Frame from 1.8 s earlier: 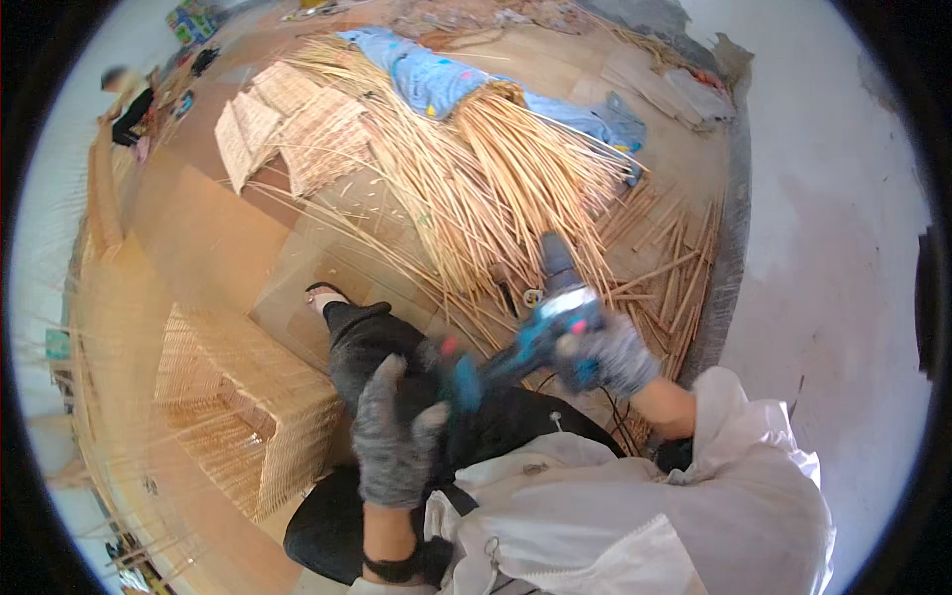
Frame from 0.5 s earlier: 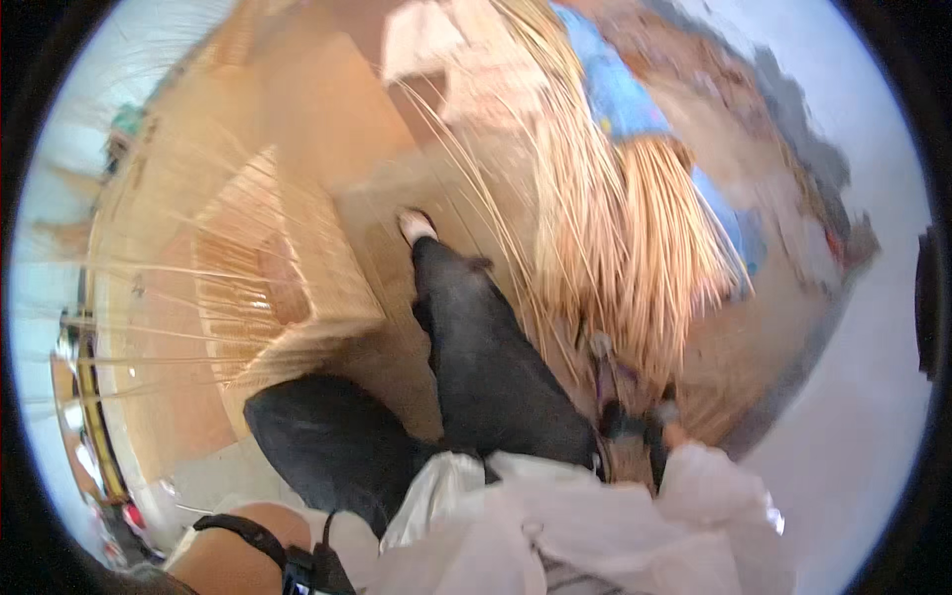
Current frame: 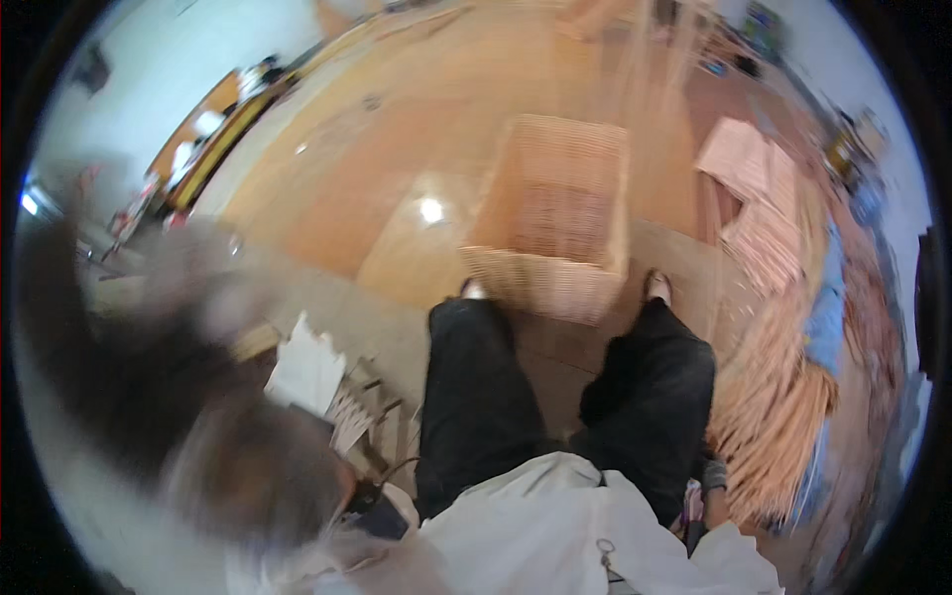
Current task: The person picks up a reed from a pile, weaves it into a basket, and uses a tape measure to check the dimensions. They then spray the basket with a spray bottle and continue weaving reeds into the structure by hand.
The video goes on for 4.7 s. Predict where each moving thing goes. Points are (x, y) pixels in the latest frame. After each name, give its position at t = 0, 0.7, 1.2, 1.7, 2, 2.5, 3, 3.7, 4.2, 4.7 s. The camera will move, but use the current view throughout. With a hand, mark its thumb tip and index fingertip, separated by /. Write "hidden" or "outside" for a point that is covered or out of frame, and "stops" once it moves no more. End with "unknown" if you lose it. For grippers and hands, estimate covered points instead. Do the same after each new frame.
teal and black cordless drill: (668, 542) (675, 561) stops
long thin reed: hidden hidden hidden hidden hidden hidden hidden (702, 420) (696, 423) (706, 369)
left hand: (180, 380)/(107, 316) (481, 330)/(448, 297) (491, 306)/(463, 289) (508, 298)/(480, 287) (500, 301)/(471, 291) (496, 300)/(468, 290) (482, 302)/(457, 288) (486, 305)/(461, 292) (675, 420)/(669, 414) (628, 309)/(621, 291)
right hand: (694, 458)/(693, 454) (633, 528)/(634, 530) (688, 438)/(687, 434) (694, 415)/(693, 420) (681, 430)/(681, 430) (687, 431)/(687, 424) (696, 424)/(704, 427) (662, 466)/(663, 469) (632, 468)/(621, 463) (667, 426)/(658, 426)

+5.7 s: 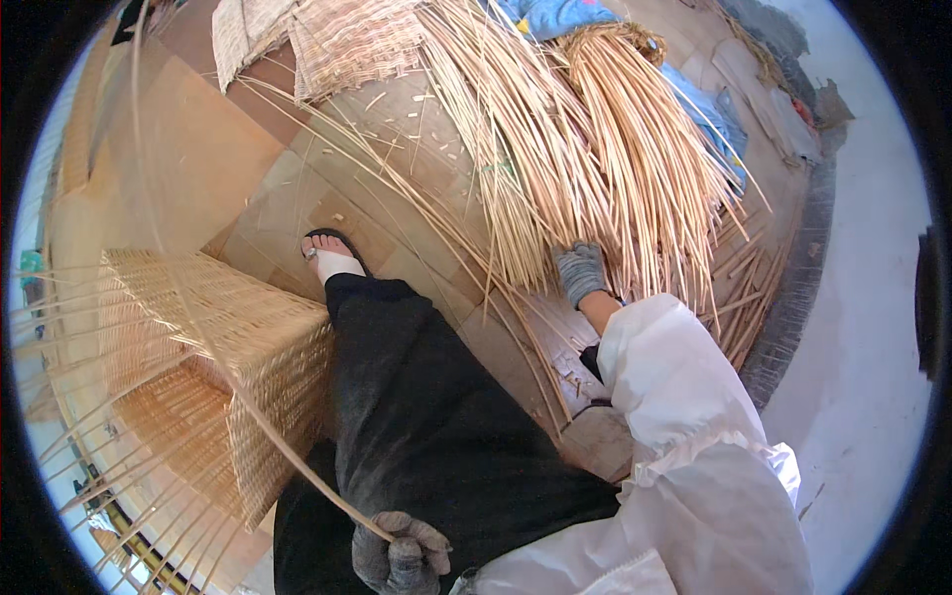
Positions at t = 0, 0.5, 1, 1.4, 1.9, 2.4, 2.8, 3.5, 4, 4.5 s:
long thin reed: (208, 350) (197, 342) (166, 341) (170, 360) (161, 363) (159, 365) (158, 370) (145, 355) (162, 350) (149, 371)
left hand: (404, 548)/(397, 514) (412, 548)/(405, 518) (412, 556)/(403, 522) (414, 560)/(403, 525) (408, 559)/(390, 526) (412, 560)/(396, 528) (411, 561)/(390, 525) (409, 565)/(389, 530) (411, 561)/(402, 525) (412, 568)/(387, 531)
right hand: (563, 263)/(560, 253) (514, 269)/(526, 262) (513, 255)/(523, 254) (533, 261)/(544, 258) (540, 268)/(529, 259) (544, 270)/(534, 260) (543, 261)/(539, 239) (522, 247)/(528, 243) (535, 255)/(548, 243) (545, 263)/(530, 255)

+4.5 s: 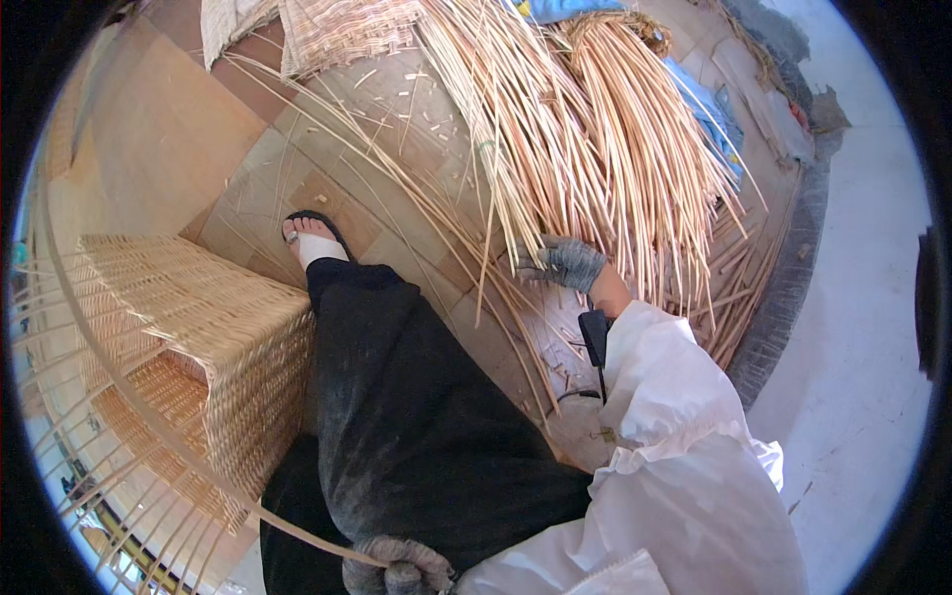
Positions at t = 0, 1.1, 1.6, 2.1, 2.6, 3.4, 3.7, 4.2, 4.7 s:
long thin reed: (116, 375) (309, 241) (536, 258) (513, 262) (702, 223) (331, 288) (371, 318) (399, 297) (417, 284)
long thin reed: hidden (645, 187) (587, 232) (600, 256) (601, 251) (602, 243) hidden hidden hidden
left hand: (411, 582)/(381, 545) (443, 540)/(421, 497) (545, 426)/(532, 403) (548, 402)/(538, 368) (583, 408)/(585, 399) (484, 410)/(486, 392) (475, 412)/(481, 398) (498, 409)/(496, 394) (509, 404)/(504, 391)
right hand: (539, 251)/(523, 243) (657, 279)/(649, 264) (559, 370)/(544, 377) (589, 346)/(577, 337) (592, 329)/(583, 310) (606, 321)/(598, 322) (613, 319)/(615, 314) (587, 351)/(581, 340) (633, 292)/(636, 284)

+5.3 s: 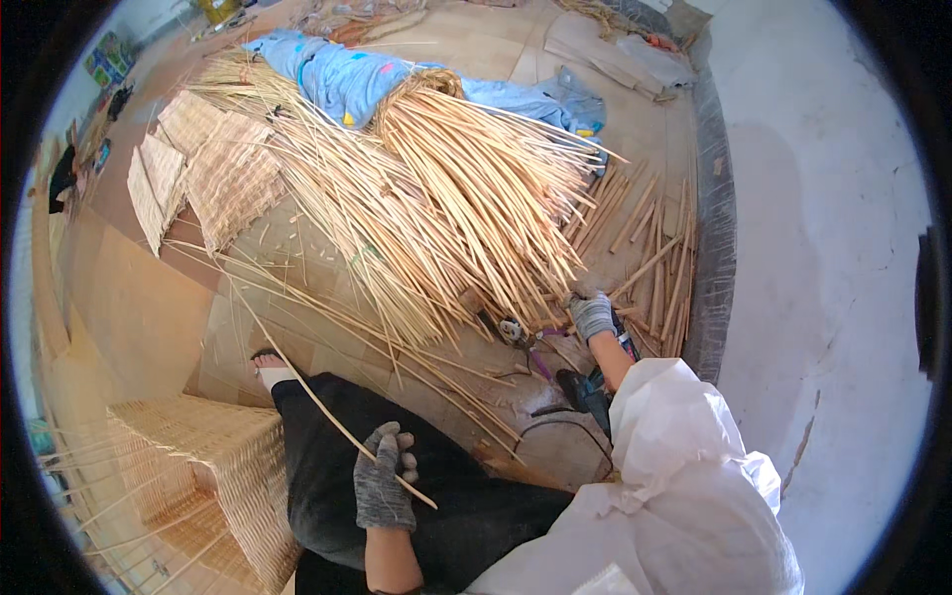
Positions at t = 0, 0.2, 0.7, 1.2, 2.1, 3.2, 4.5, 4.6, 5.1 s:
long thin reed: (283, 357) (283, 355) (283, 355) (284, 355) (291, 358) (309, 356) (320, 349) (360, 349) (267, 373)
long thin reed: hidden hidden hidden (537, 209) (554, 268) (456, 263) (204, 422) (290, 422) (327, 281)
left hand: (389, 437)/(391, 429) (390, 436)/(392, 429) (390, 436)/(392, 428) (391, 434)/(394, 426) (395, 431)/(397, 424) (411, 426)/(414, 416) (353, 443)/(364, 444) (385, 415)/(396, 415) (392, 400)/(396, 384)
right hand: (569, 295)/(568, 286) (551, 295)/(547, 289) (558, 292)/(557, 285) (580, 253)/(584, 252) (576, 314)/(575, 310) (515, 331)/(512, 335) (531, 353)/(539, 343) (532, 357)/(540, 348) (466, 318)/(469, 310)

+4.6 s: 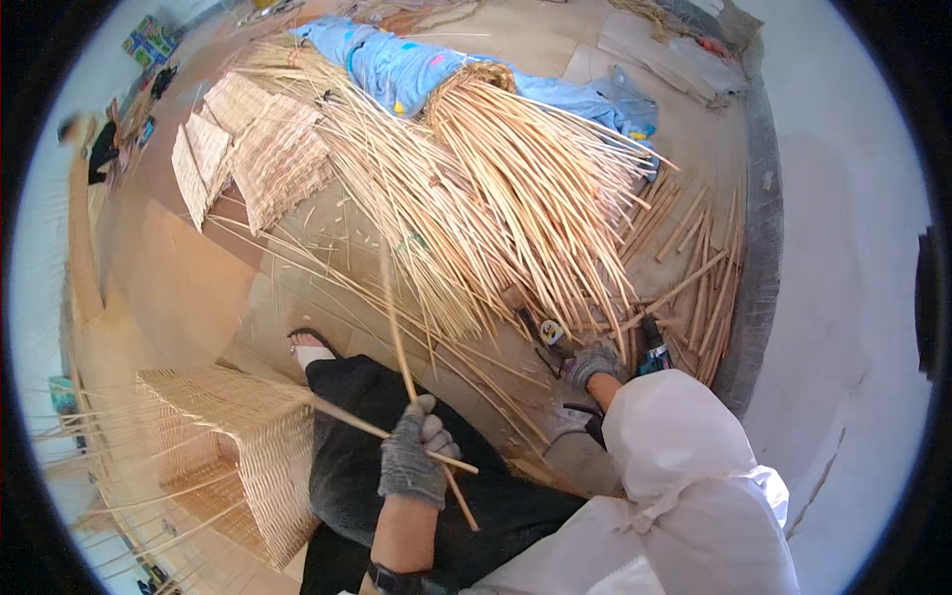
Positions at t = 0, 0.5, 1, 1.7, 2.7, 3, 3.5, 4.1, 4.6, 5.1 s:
long thin reed: (397, 339) (302, 354) (298, 314) hidden (315, 363) (290, 353) (445, 324) outside outside outside
long thin reed: (320, 405) (369, 269) (383, 258) hidden (331, 347) (318, 347) (425, 278) hidden hidden hidden
purple-handled pruning shears: (562, 354) (562, 354) (562, 354) (562, 354) (540, 415) (533, 403) (549, 434) hidden hidden hidden
left hand: (416, 407)/(427, 407) (425, 392)/(430, 376) (448, 376)/(436, 351) (315, 481)/(302, 457) (395, 371)/(382, 358) (391, 373)/(376, 359) (451, 493)/(456, 480) outside outside outside
right hand: (568, 360)/(578, 351) (507, 315)/(511, 307) (497, 255)/(497, 252) (532, 396)/(542, 384) (528, 435)/(535, 391) (522, 428)/(530, 392) (500, 452)/(475, 416) outside unknown

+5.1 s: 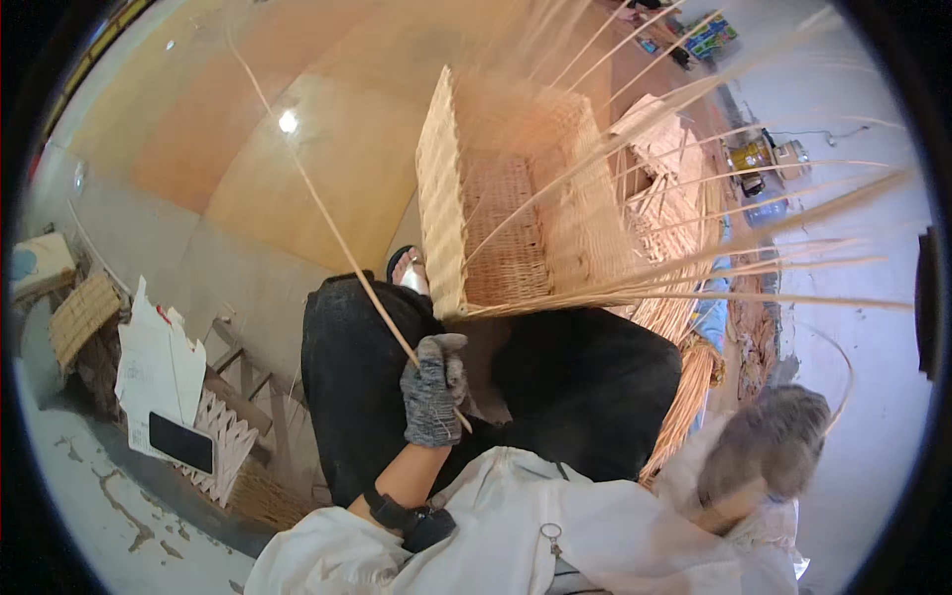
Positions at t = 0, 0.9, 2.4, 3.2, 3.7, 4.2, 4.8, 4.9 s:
long thin reed: (335, 231) (785, 377) (327, 250) (281, 221) (314, 228) (313, 220) (313, 216) (303, 216)
long thin reed: (848, 379) (775, 267) (602, 374) (647, 322) (686, 352) (660, 390) (631, 399) (637, 385)
left hand: (430, 340)/(458, 345) (593, 410)/(595, 353) (471, 310)/(485, 306) (478, 289)/(486, 291) (481, 315)/(491, 308) (482, 310)/(498, 304) (470, 309)/(492, 299) (470, 303)/(493, 293)
right hand: (790, 395)/(761, 389) (576, 443)/(594, 413) (498, 336)/(500, 321) (489, 318)/(485, 308) (492, 309)/(487, 311) (480, 314)/(475, 317) (478, 317)/(475, 330) (484, 301)/(481, 314)

